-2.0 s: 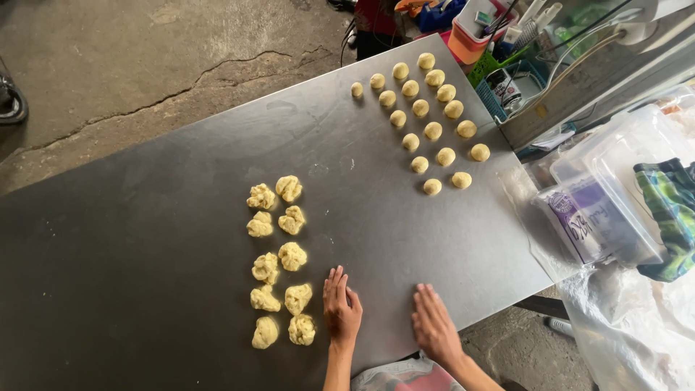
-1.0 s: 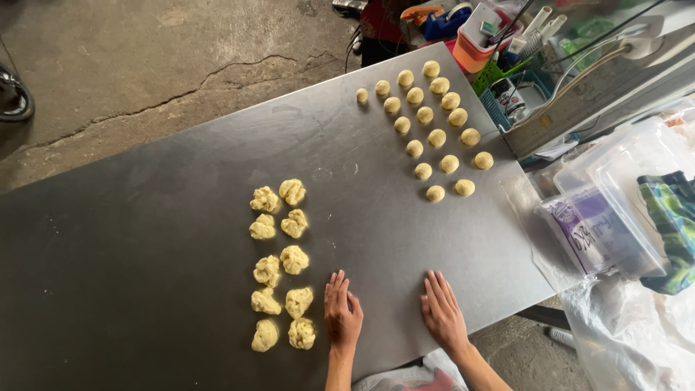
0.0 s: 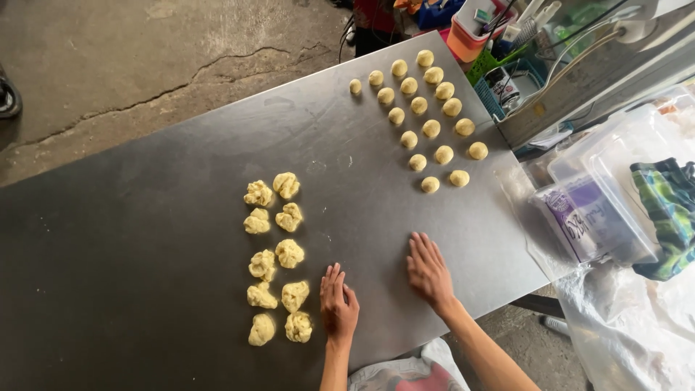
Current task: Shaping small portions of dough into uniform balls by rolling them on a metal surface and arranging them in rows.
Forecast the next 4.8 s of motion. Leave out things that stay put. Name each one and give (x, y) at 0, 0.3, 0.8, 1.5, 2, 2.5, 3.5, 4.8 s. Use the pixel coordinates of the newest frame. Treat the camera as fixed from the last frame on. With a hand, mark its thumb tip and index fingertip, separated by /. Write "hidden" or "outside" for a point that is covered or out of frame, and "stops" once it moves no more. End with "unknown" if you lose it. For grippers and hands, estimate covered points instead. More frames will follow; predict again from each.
right hand: (410, 259)/(411, 241) (394, 305)/(395, 283) (405, 305)/(407, 285) (385, 283)/(385, 264) (397, 302)/(397, 282) (416, 289)/(418, 270) (405, 261)/(406, 244) (410, 293)/(411, 275)

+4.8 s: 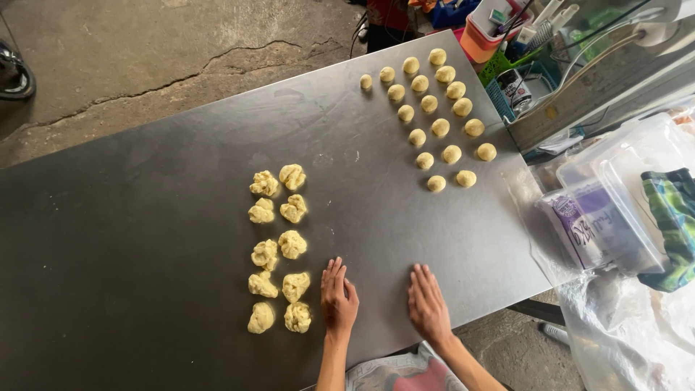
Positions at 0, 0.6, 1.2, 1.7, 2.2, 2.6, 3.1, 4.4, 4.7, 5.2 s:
right hand: (411, 291)/(412, 273) (407, 293)/(411, 273) (400, 294)/(400, 275) (409, 286)/(413, 269) (422, 223)/(419, 221) (429, 238)/(423, 234) (424, 264)/(425, 249) (384, 263)/(388, 244) (417, 289)/(420, 271) (417, 282)/(420, 265)

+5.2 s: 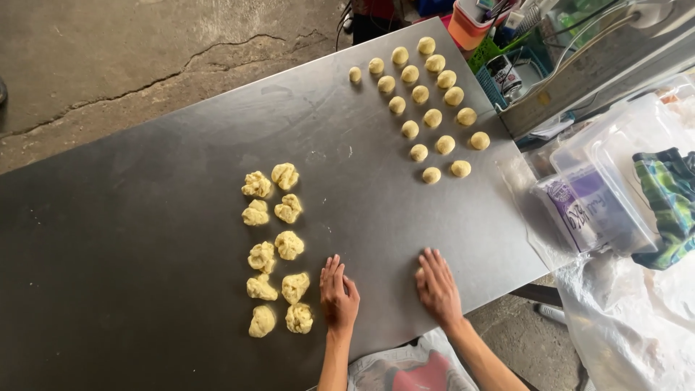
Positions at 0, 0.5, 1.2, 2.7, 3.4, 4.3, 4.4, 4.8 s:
right hand: (418, 275)/(420, 258) (417, 270)/(418, 254) (389, 274)/(390, 256) (397, 281)/(400, 263) (403, 239)/(401, 224) (388, 260)/(388, 243) (395, 242)/(396, 226) (388, 253)/(388, 237)

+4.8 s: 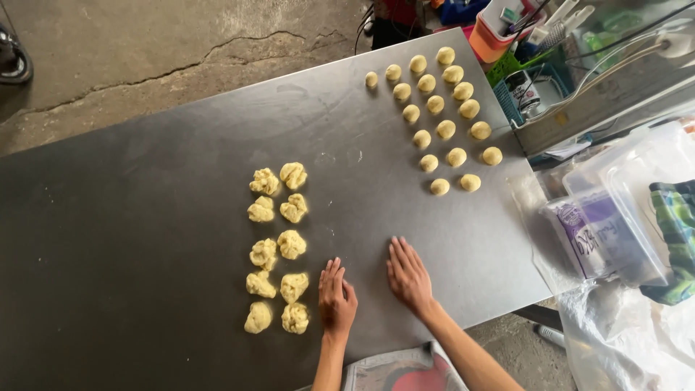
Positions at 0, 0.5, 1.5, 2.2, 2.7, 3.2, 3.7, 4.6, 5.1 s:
small smooth dough ball: hidden hidden (417, 277) (417, 283) (403, 223) (389, 164) (377, 108) (379, 97) (379, 97)
right hand: (389, 262)/(391, 246) (398, 264)/(402, 249) (408, 298)/(422, 262) (414, 294)/(417, 275) (392, 237)/(402, 213) (382, 173)/(387, 154) (369, 109)/(381, 102) (378, 116)/(391, 93) (360, 111)/(378, 88)

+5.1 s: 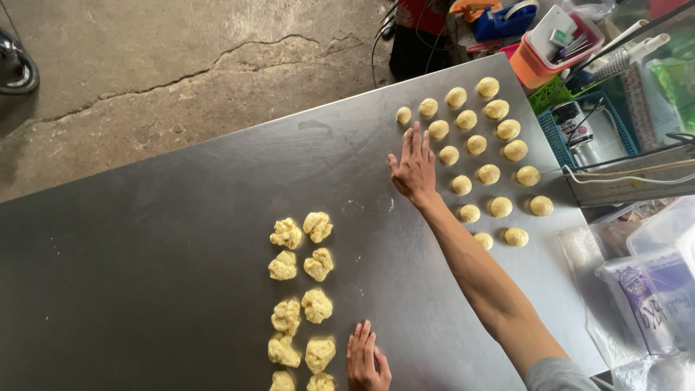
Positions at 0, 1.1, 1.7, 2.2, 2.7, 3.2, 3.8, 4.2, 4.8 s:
smooth dough ball: (476, 144) (476, 144) (471, 145) (480, 236) (455, 319) hidden hidden hidden (449, 346)
right hand: (391, 155)/(411, 129) (483, 142)/(491, 123) (465, 151)/(470, 137) (476, 247)/(478, 227) (501, 327)/(499, 298) (411, 309)/(419, 287) (440, 317)/(447, 297) (417, 321)/(431, 296) (438, 349)/(451, 326)

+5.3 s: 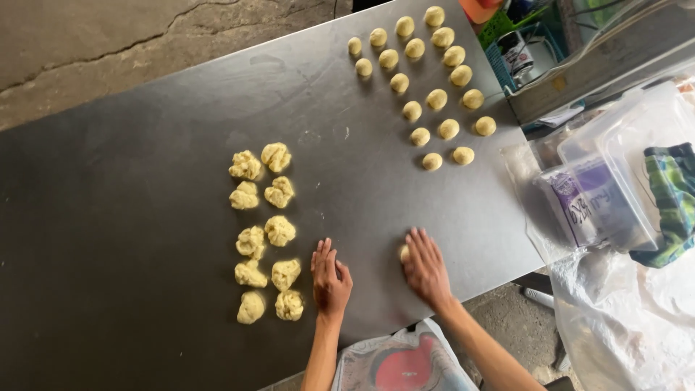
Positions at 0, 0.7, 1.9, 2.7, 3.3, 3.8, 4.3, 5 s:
right hand: (404, 258)/(406, 238) (360, 253)/(367, 230) (402, 263)/(405, 244) (375, 231)/(374, 215) (403, 248)/(406, 231) (402, 249)/(407, 229) (403, 233)/(406, 216) (379, 274)/(382, 257)

